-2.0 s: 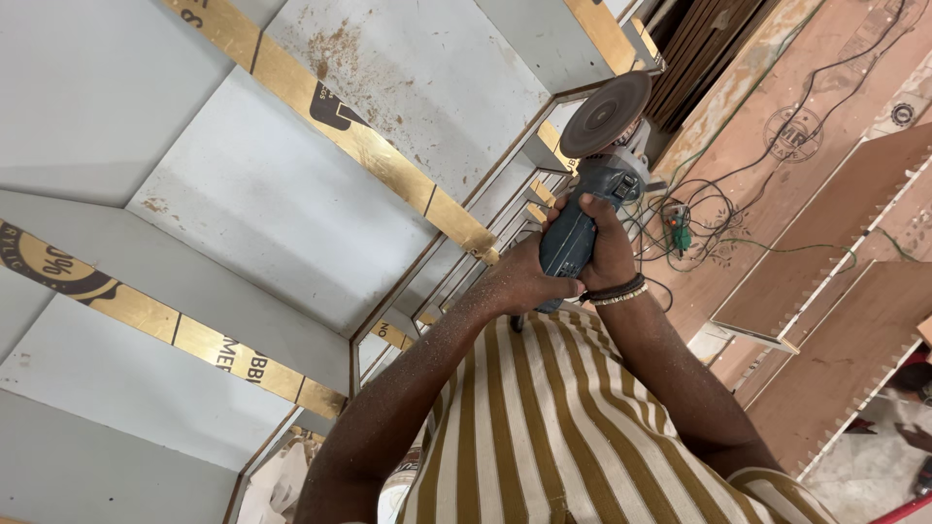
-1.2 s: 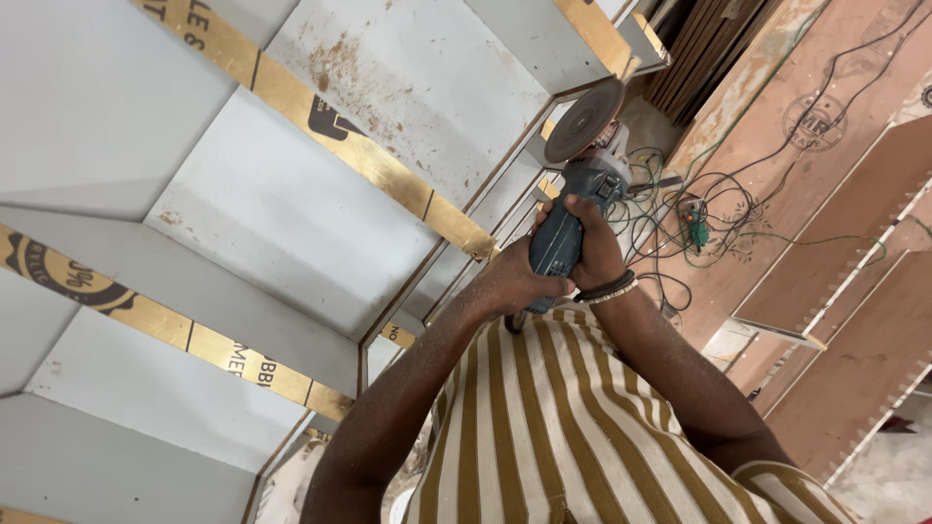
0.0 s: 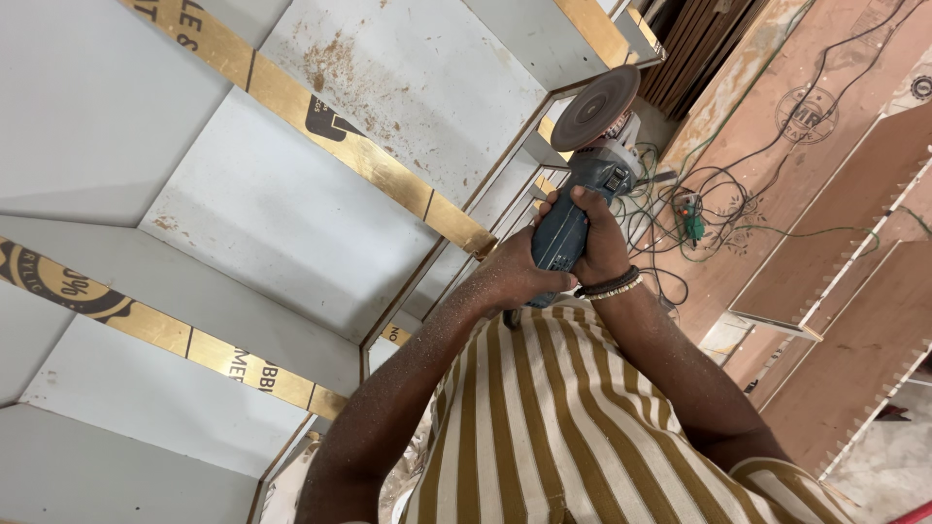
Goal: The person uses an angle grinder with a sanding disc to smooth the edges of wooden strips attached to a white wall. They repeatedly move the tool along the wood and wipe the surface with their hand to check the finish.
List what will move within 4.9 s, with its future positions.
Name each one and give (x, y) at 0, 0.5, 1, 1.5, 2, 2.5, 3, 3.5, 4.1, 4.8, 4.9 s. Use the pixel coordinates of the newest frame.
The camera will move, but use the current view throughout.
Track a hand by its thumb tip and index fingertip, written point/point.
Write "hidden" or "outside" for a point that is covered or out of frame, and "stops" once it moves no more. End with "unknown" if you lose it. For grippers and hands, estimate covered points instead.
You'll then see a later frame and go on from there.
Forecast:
blue angle grinder with sanding disc: (585, 191) (586, 190) (591, 193) (589, 191) (585, 188) (571, 178) (570, 178) (578, 177) (574, 179) (561, 149) (543, 145)
left hand: (575, 286)/(546, 241) (575, 283)/(545, 242) (583, 291)/(556, 250) (576, 284)/(554, 245) (575, 280)/(558, 242) (569, 267)/(547, 237) (569, 269)/(541, 234) (574, 267)/(549, 241) (570, 267)/(544, 241) (554, 266)/(518, 225) (542, 257)/(504, 212)
right hand: (578, 190)/(556, 199) (578, 186)/(557, 195) (578, 195)/(557, 203) (581, 190)/(558, 197) (574, 186)/(553, 195) (559, 178)/(545, 180) (555, 180)/(542, 184) (565, 176)/(550, 183) (560, 180)/(547, 183) (531, 177)/(527, 169) (510, 175)/(507, 167)

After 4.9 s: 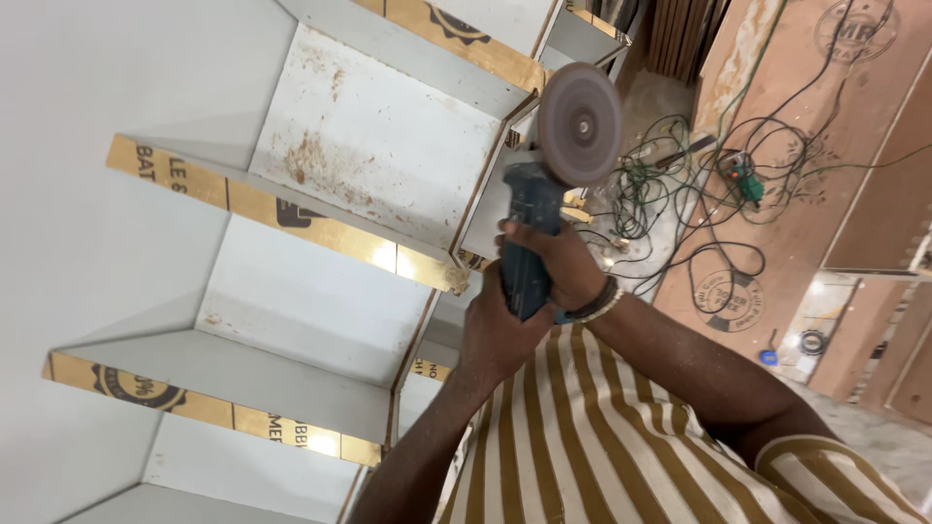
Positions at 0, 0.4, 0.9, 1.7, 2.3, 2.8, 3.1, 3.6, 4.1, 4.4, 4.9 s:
blue angle grinder with sanding disc: (539, 196) (455, 216) (482, 203) (483, 205) (482, 204) (481, 206) (497, 221) (638, 242) (671, 255) (663, 248) (666, 244)
left hand: (552, 304)/(511, 264) (486, 322)/(455, 279) (483, 294)/(463, 267) (481, 295)/(455, 261) (480, 295)/(452, 259) (480, 297)/(451, 259) (509, 316)/(468, 279) (547, 185)/(550, 137) (526, 127)/(516, 76) (552, 110)/(521, 63) (534, 91)/(513, 50)
right hand: (509, 230)/(510, 220) (445, 255)/(424, 227) (461, 212)/(451, 210) (463, 213)/(452, 211) (464, 212)/(455, 208) (465, 213)/(449, 214) (481, 243)/(467, 233) (631, 245)/(604, 240) (662, 255)/(641, 245) (651, 253)/(629, 242) (658, 246)/(635, 239)

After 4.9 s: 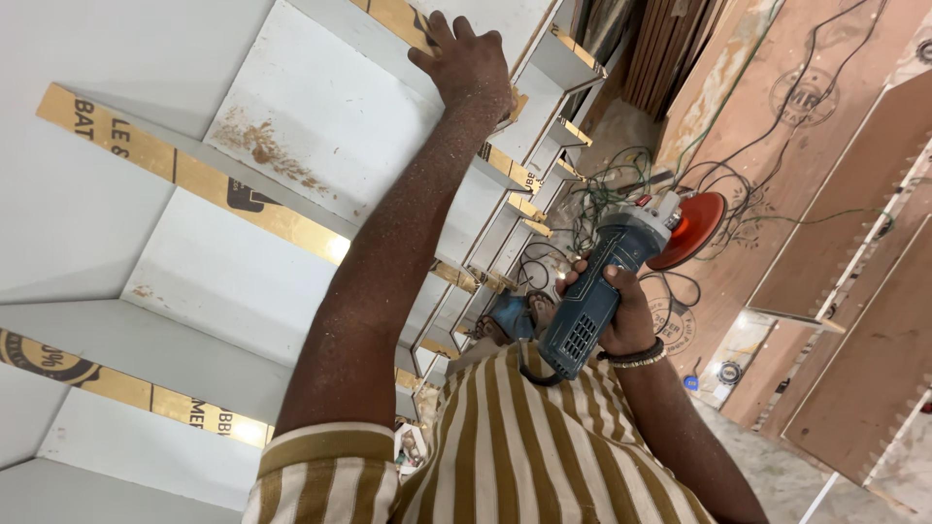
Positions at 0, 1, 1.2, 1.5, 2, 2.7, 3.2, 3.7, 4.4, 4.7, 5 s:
blue angle grinder with sanding disc: (616, 266) (613, 251) (588, 228) (486, 189) (462, 174) (467, 168) (467, 169) (469, 177) (620, 246) (679, 267) (691, 275)
left hand: (501, 97)/(482, 51) (537, 168)/(514, 145) (549, 276)/(528, 272) (495, 282)/(476, 271) (457, 263)/(446, 259) (464, 252)/(448, 252) (461, 252)/(444, 251) (463, 253)/(444, 254) (582, 269)/(547, 265) (584, 149)/(552, 104) (577, 143)/(555, 100)
right hand: (609, 268)/(588, 258) (605, 252)/(584, 243) (573, 241)/(550, 232) (472, 206)/(451, 204) (441, 182)/(421, 186) (449, 173)/(427, 177) (451, 171)/(431, 172) (455, 176)/(434, 178) (617, 247)/(588, 238) (675, 262)/(649, 250) (690, 271)/(664, 258)

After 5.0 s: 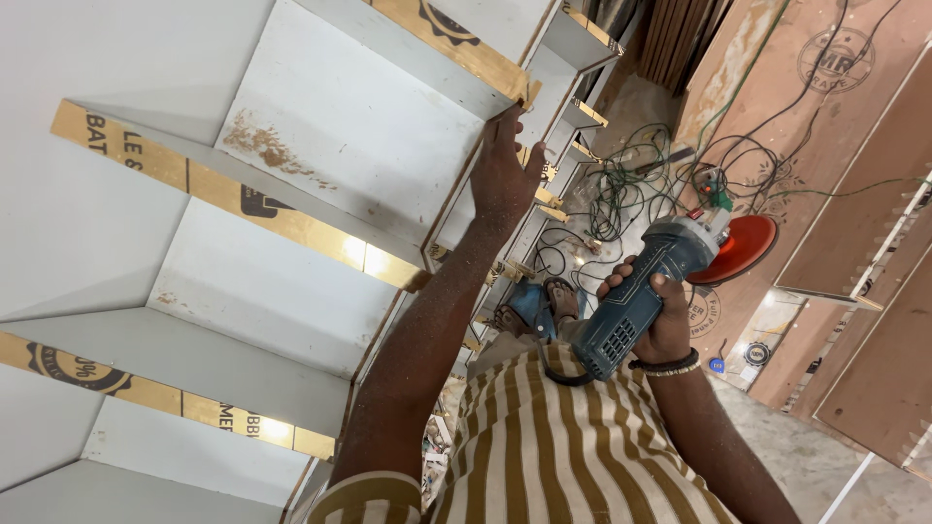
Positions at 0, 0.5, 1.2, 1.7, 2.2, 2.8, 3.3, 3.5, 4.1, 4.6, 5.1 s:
blue angle grinder with sanding disc: (657, 279) (634, 263) (643, 261) (615, 212) (514, 65) (624, 125) (610, 80) (609, 69) (613, 60) stops
left hand: (543, 148)/(519, 105) (530, 104)/(517, 61) (517, 113)/(507, 94) (610, 287)/(594, 274) (512, 171)/(511, 161) (594, 235)/(586, 222) (463, 26)/outside (436, 12)/(382, 4) (430, 4)/(387, 14) (433, 5)/(395, 18) (436, 2)/(399, 14)
right hand: (655, 276)/(631, 262) (627, 269)/(603, 256) (637, 263)/(615, 253) (605, 215)/(584, 208) (508, 81)/(483, 76) (597, 141)/(582, 143) (593, 93)/(588, 94) (593, 75)/(588, 79) (590, 73)/(595, 69) stops

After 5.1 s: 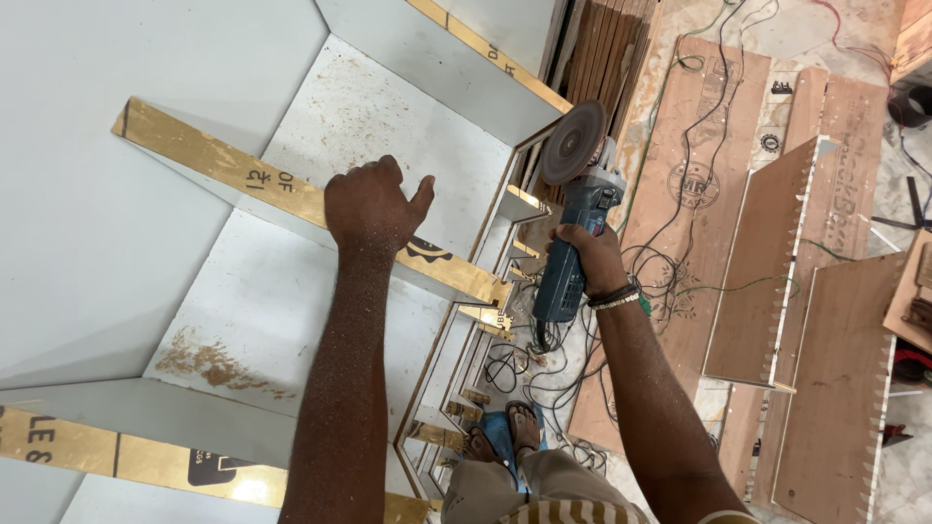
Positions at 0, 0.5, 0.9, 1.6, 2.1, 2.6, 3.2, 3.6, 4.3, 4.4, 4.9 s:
blue angle grinder with sanding disc: (582, 218) (587, 226) (587, 214) (574, 218) (570, 218) (571, 221) (557, 223) (555, 217) stops
left hand: (430, 183)/(391, 192) (480, 218)/(446, 203) (590, 320)/(562, 289) (580, 320)/(540, 261) (579, 321)/(543, 278) (578, 320)/(540, 281) (572, 313)/(538, 286) (568, 313)/(532, 288) (566, 313)/(528, 285) (564, 313)/(525, 283) (557, 312)/(522, 280)
right hand: (563, 231)/(565, 225) (568, 235)/(567, 231) (574, 231)/(558, 226) (557, 228)/(545, 237) (553, 229)/(544, 236) (554, 230)/(545, 237) (544, 230)/(532, 235) (543, 228)/(531, 234) (543, 228)/(534, 231) (541, 228)/(530, 232) (538, 226)/(526, 232)

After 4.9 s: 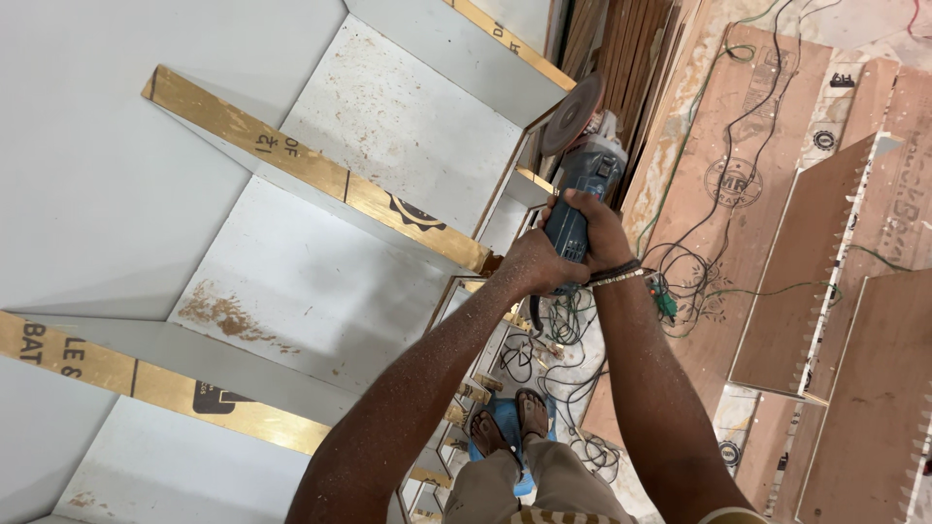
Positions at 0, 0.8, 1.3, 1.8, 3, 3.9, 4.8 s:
blue angle grinder with sanding disc: (584, 185) (596, 247) (558, 198) (447, 119) (452, 99) (450, 105) (507, 139)
left hand: (583, 283)/(551, 251) (595, 330)/(564, 294) (553, 297)/(498, 246) (452, 230)/(404, 186) (445, 202)/(402, 147) (442, 205)/(400, 155) (491, 246)/(453, 201)
right hand: (569, 193)/(557, 200) (590, 256)/(570, 255) (537, 212)/(524, 211) (423, 118)/(414, 119) (434, 94)/(420, 102) (430, 102)/(413, 113) (488, 151)/(466, 155)

